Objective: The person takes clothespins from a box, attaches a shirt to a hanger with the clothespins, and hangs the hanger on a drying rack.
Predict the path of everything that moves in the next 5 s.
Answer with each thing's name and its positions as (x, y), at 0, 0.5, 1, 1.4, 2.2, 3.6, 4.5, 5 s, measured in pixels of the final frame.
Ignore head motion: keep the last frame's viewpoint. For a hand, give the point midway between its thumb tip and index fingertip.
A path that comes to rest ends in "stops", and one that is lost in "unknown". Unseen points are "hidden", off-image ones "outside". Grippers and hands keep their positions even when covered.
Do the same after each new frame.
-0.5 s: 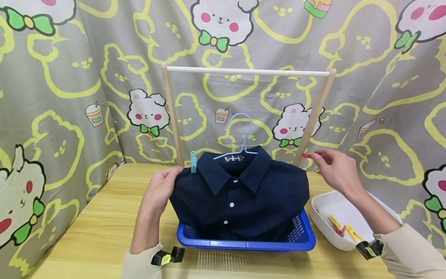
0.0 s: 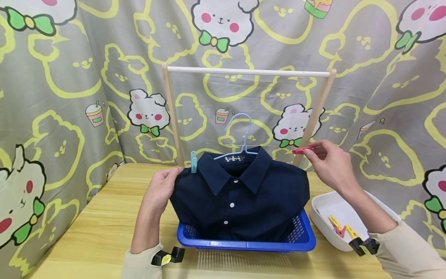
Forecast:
red clothespin: (302, 150) (292, 153) (286, 155) (284, 158) (281, 162) (278, 160) stops
right hand: (310, 149) (299, 151) (294, 151) (291, 154) (285, 158) (279, 157) (294, 154) (293, 164)

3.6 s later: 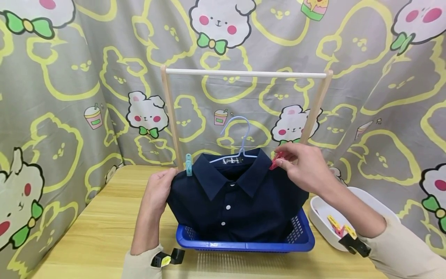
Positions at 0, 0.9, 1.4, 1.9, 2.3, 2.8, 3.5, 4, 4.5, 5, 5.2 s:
light blue hanger: (241, 152) (240, 152) (240, 153) (239, 153) (239, 153) (239, 152) (237, 149) (239, 149) (240, 148) (243, 146) (244, 144)
red clothespin: (277, 161) (275, 161) (274, 161) (274, 161) (274, 163) (274, 162) (276, 161) (280, 162) (282, 162) (286, 161) (287, 159)
teal clothespin: (189, 164) (187, 165) (187, 165) (186, 164) (186, 165) (187, 164) (188, 163) (192, 161) (194, 161) (197, 158) (198, 156)
left hand: (173, 179) (173, 179) (172, 179) (173, 179) (173, 179) (175, 179) (177, 176) (179, 174) (180, 173) (181, 172) (183, 168)
right hand: (277, 158) (292, 155) (292, 165) (283, 171) (282, 175) (281, 174) (289, 179) (295, 181) (294, 181) (298, 179) (301, 179)

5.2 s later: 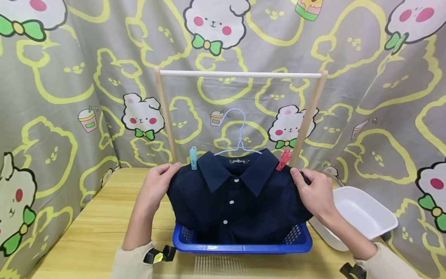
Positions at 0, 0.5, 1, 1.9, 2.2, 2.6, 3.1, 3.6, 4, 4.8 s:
navy button-up shirt: (238, 198) (241, 196) (244, 197) (244, 196) (244, 196) (244, 197) (245, 196) (244, 196) (244, 196) (248, 191)
light blue hanger: (240, 145) (245, 143) (248, 142) (248, 143) (248, 143) (248, 143) (249, 143) (248, 143) (248, 142) (250, 132)
red clothespin: (284, 160) (288, 158) (292, 158) (291, 157) (291, 157) (292, 158) (292, 157) (291, 158) (291, 157) (296, 148)
teal clothespin: (194, 158) (197, 154) (202, 150) (201, 152) (203, 152) (203, 152) (203, 152) (202, 152) (203, 151) (205, 142)
left hand: (179, 171) (180, 166) (176, 154) (164, 113) (167, 117) (169, 119) stops
right hand: (298, 179) (302, 178) (304, 177) (305, 178) (304, 177) (304, 177) (304, 178) (306, 178) (307, 178) (313, 169)

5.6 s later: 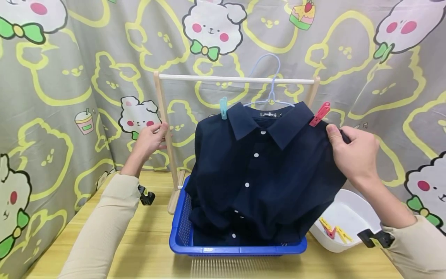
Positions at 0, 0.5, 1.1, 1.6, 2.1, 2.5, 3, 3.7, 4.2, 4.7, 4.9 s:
navy button-up shirt: (265, 172) (275, 170) (282, 172) (282, 176) (281, 180) stops
light blue hanger: (272, 98) (292, 91) (306, 95) (305, 102) (304, 113) stops
red clothespin: (321, 114) (340, 109) (350, 114) (350, 120) (347, 128) (347, 132) stops
teal clothespin: (224, 108) (247, 98) (261, 101) (262, 108) (263, 115) stops
left hand: (166, 124) (166, 124) (167, 124) (167, 124) (167, 124) (167, 124) (167, 124) (166, 128) (170, 161) (182, 188) (187, 193)
right hand: (338, 139) (357, 132) (365, 138) (363, 138) (360, 146) (360, 152) (359, 149) (357, 152) stops

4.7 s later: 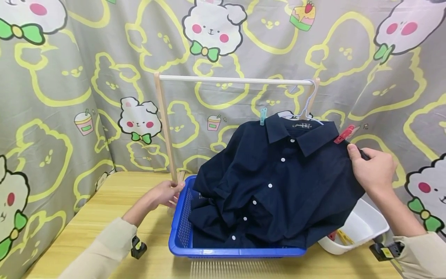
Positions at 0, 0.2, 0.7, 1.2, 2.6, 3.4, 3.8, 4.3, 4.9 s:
left hand: (182, 189) (186, 194) stops
right hand: (357, 155) (357, 156) (357, 157) (357, 158) (363, 141) (275, 153) (234, 171) (206, 204) (205, 223)

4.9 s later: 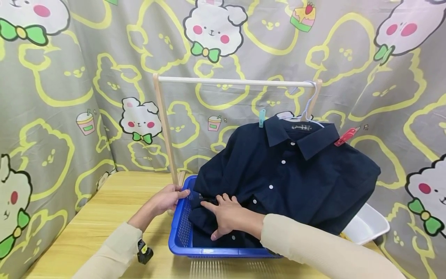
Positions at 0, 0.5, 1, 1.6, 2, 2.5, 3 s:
navy button-up shirt: (282, 184) (284, 183) (288, 184) (292, 183) (295, 184) stops
right hand: (205, 223) (212, 230) (224, 232) (244, 230) (251, 229) stops

